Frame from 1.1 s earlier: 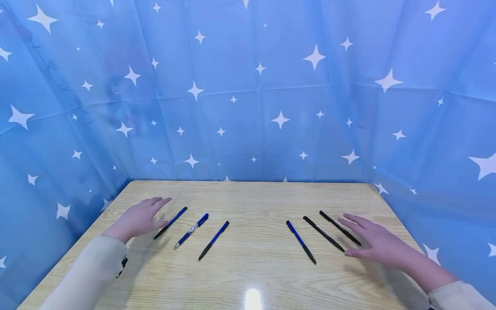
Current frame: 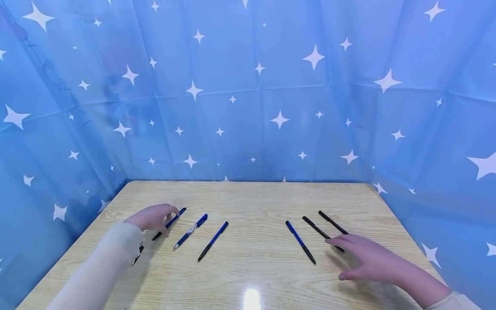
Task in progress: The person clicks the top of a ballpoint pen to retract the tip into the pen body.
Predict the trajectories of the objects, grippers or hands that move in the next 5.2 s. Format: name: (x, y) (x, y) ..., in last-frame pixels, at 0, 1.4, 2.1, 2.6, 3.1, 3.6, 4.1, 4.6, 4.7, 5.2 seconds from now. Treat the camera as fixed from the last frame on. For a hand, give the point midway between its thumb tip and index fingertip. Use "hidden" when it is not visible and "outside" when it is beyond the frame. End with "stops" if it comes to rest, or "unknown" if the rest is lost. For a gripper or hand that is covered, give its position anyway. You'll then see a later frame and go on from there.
blue pen with black grip: (170, 224) (176, 219) (204, 220) (225, 224) (241, 218) (255, 215) (266, 215) (272, 214) stops
left hand: (180, 227) (181, 221) (209, 223) (229, 226) (246, 222) (261, 221) (273, 223) (278, 224) (280, 224) (283, 224)
right hand: (338, 258) (324, 245) (303, 231) (285, 228) (275, 212) (274, 203) (278, 198) (282, 195) stops

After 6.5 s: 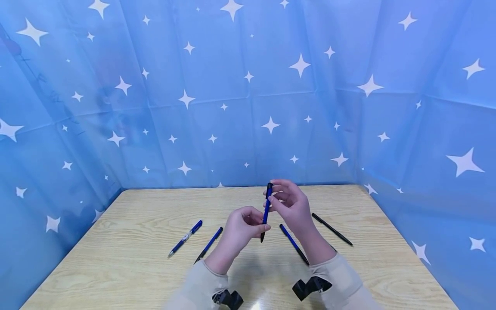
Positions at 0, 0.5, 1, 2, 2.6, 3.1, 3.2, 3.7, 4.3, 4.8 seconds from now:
blue pen with black grip: (266, 213) (248, 210) (224, 212) (176, 225) (168, 232) (169, 235) (169, 234) (171, 238) stops
left hand: (273, 223) (254, 220) (229, 221) (179, 234) (170, 241) (171, 241) (172, 240) (186, 235) (191, 247) (194, 245)
right hand: (276, 190) (274, 200) (288, 218) (313, 245) (316, 249) (315, 250) (316, 250) (316, 250) (312, 252) (300, 244)

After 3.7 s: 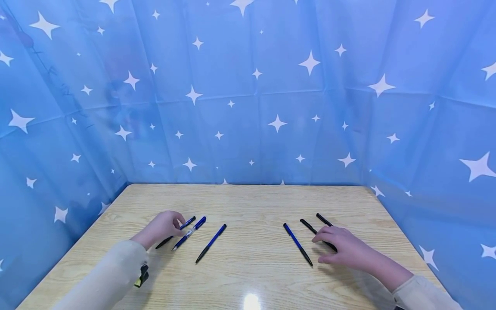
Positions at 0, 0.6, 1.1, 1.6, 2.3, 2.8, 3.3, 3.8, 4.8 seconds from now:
blue pen with white patterned barrel: (189, 234) (190, 234) (195, 234) (210, 228) (238, 222) (253, 217) (258, 212) (268, 211) (273, 211)
left hand: (190, 231) (195, 243) (198, 241) (213, 234) (241, 230) (256, 227) (263, 221) (274, 222) (278, 223)
right hand: (320, 251) (317, 253) (305, 245) (289, 232) (278, 218) (276, 206) (272, 196) (279, 190) (283, 190)

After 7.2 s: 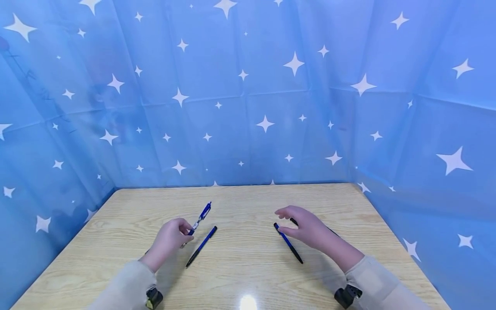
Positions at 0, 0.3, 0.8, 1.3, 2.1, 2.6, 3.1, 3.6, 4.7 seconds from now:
blue pen with white patterned barrel: (196, 225) (187, 230) (183, 236) (183, 240) stops
blue pen with black grip: (201, 246) (201, 246) (201, 246) (201, 246) (201, 246) (201, 246) (201, 246) (208, 244) (235, 227)
left hand: (198, 236) (188, 241) (181, 248) (181, 250) (198, 244) (206, 255) (206, 256) (207, 247) (236, 233)
right hand: (283, 222) (287, 229) (298, 236) (299, 239) (283, 238) (274, 243) (268, 248) (262, 246) (256, 212)

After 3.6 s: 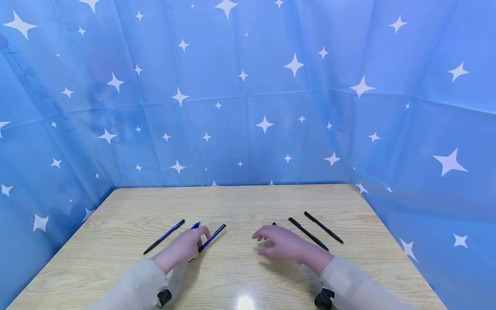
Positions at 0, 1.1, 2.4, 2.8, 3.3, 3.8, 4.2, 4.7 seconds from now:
blue pen with black grip: (207, 244) (234, 226) (253, 215) (255, 215) (255, 218) (254, 219) (236, 222) (213, 230)
left hand: (206, 247) (235, 233) (259, 225) (261, 225) (261, 227) (258, 231) (239, 233) (218, 239)
right hand: (261, 246) (256, 212) (263, 197) (266, 197) (266, 200) (265, 200) (266, 206) (278, 220)

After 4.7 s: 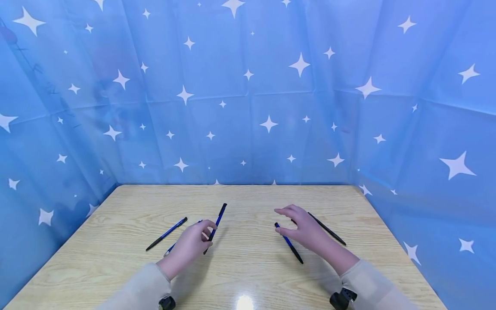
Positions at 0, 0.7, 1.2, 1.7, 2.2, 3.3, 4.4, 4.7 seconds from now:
blue pen with black grip: (215, 228) (203, 241) stops
blue pen with black grip: (289, 243) (289, 243) (289, 243) (289, 243) (289, 243) (288, 246) (275, 227) (271, 226)
left hand: (220, 237) (208, 250) (207, 251) (208, 245) (225, 247) (253, 247) (266, 209) (265, 205)
right hand: (281, 220) (289, 239) (291, 244) (289, 235) (288, 241) (293, 252) (282, 234) (277, 233)

